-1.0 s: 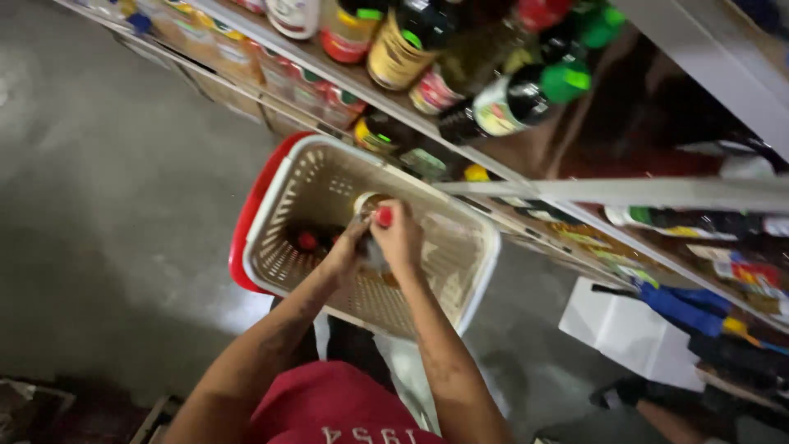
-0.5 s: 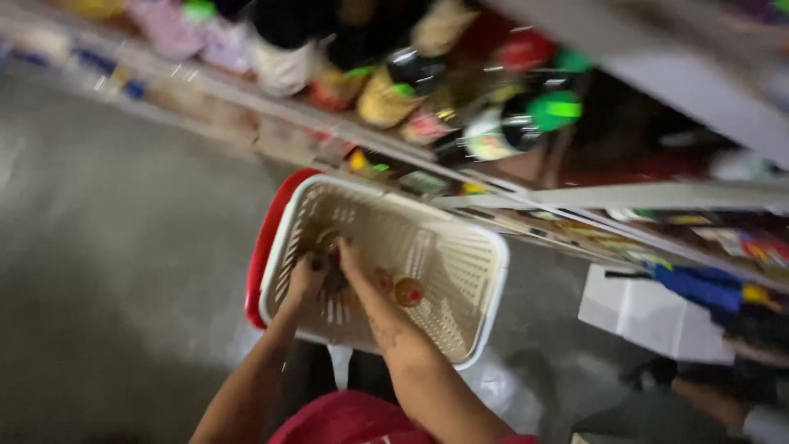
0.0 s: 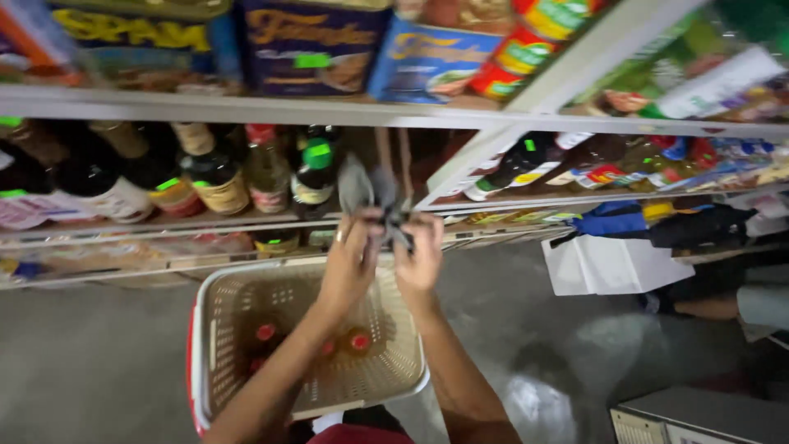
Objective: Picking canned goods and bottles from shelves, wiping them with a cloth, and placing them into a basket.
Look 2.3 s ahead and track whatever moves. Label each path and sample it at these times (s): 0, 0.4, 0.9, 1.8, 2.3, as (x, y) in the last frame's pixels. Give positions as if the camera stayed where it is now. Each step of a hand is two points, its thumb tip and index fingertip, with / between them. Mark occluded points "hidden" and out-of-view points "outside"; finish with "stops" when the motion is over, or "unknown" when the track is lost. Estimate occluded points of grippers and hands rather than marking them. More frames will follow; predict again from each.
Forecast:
grey cloth: (375, 205) (374, 185) (362, 196) (335, 218) (318, 340)
left hand: (376, 239)/(381, 228) (358, 231)/(360, 221) (355, 218)/(352, 221) (343, 228)/(351, 218) (299, 351)/(301, 357)
right hand: (390, 236)/(392, 230) (370, 218)/(369, 207) (353, 188)/(358, 188) (365, 198)/(349, 201) (331, 326)/(323, 315)

